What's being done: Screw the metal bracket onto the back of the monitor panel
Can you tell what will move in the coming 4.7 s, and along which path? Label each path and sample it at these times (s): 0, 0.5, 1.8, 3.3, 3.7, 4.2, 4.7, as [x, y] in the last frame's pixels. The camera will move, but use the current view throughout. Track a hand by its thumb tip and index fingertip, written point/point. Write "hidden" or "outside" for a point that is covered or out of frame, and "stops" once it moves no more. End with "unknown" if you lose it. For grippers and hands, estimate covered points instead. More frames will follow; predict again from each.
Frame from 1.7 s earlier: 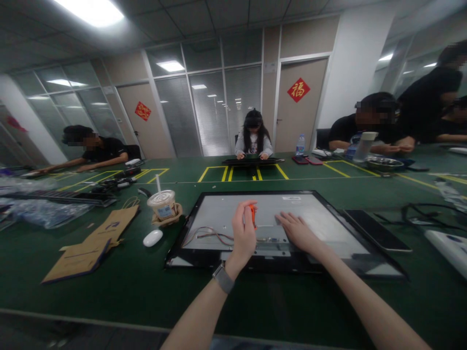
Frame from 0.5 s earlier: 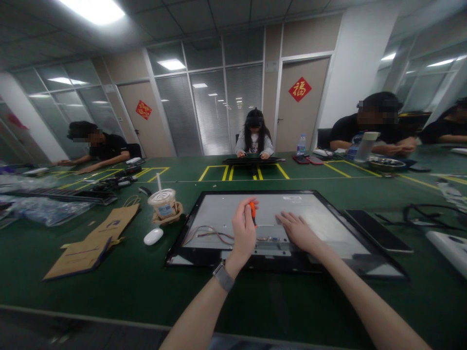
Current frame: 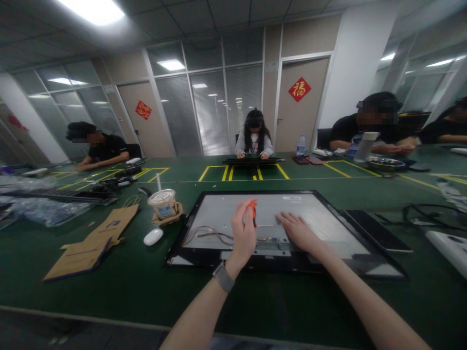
left hand: [249, 207]/[257, 201] [258, 208]/[259, 206] [251, 207]/[260, 204] [250, 208]/[258, 203] [260, 209]/[260, 206] [260, 210]/[264, 204] [257, 208]/[255, 199]

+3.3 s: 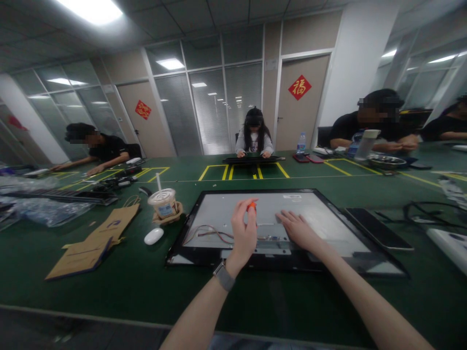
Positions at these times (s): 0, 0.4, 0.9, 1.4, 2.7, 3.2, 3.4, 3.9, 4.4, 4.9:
orange and black screwdriver: [254, 215] [253, 216] [256, 215] [262, 219] [275, 224] stops
left hand: [250, 207]/[258, 202] [260, 208]/[260, 205] [261, 209]/[264, 203] [257, 207]/[255, 198] [276, 217]/[278, 211] [279, 217]/[282, 213] [273, 214]/[283, 208] [274, 214]/[283, 207] [270, 212]/[279, 204] [277, 217]/[281, 210]

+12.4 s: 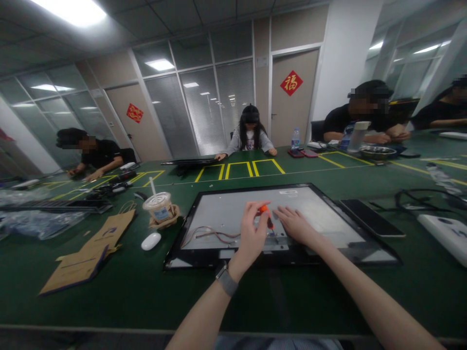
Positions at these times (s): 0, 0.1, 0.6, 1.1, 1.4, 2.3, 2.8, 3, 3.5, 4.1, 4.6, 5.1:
orange and black screwdriver: [270, 223] [270, 222] [270, 221] [270, 221] [271, 222] [271, 223] [271, 223] [271, 222] [271, 221] [271, 221] [248, 214] [248, 213]
left hand: [266, 211]/[271, 205] [264, 210]/[269, 201] [264, 210]/[268, 200] [268, 212]/[272, 204] [268, 213]/[270, 205] [268, 212]/[272, 202] [269, 213]/[272, 201] [267, 213]/[272, 199] [267, 213]/[272, 201] [271, 214]/[271, 203] [249, 201]/[245, 194] [255, 206]/[252, 196]

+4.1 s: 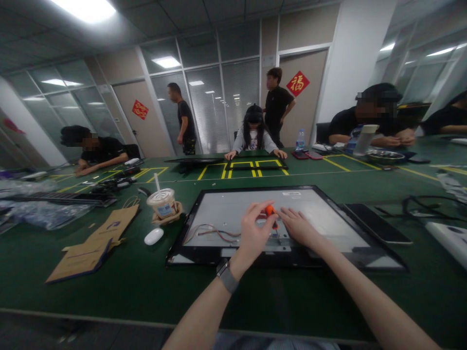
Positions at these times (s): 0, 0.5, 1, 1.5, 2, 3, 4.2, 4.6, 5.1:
orange and black screwdriver: [274, 222] [251, 214] [251, 213] [254, 214] stops
left hand: [274, 215]/[274, 203] [253, 201]/[248, 193] [258, 205]/[256, 196] [261, 207]/[259, 199] [260, 209]/[265, 207] [251, 199]/[257, 206] [248, 198]/[255, 205] [252, 201]/[262, 203] [249, 200]/[258, 202]

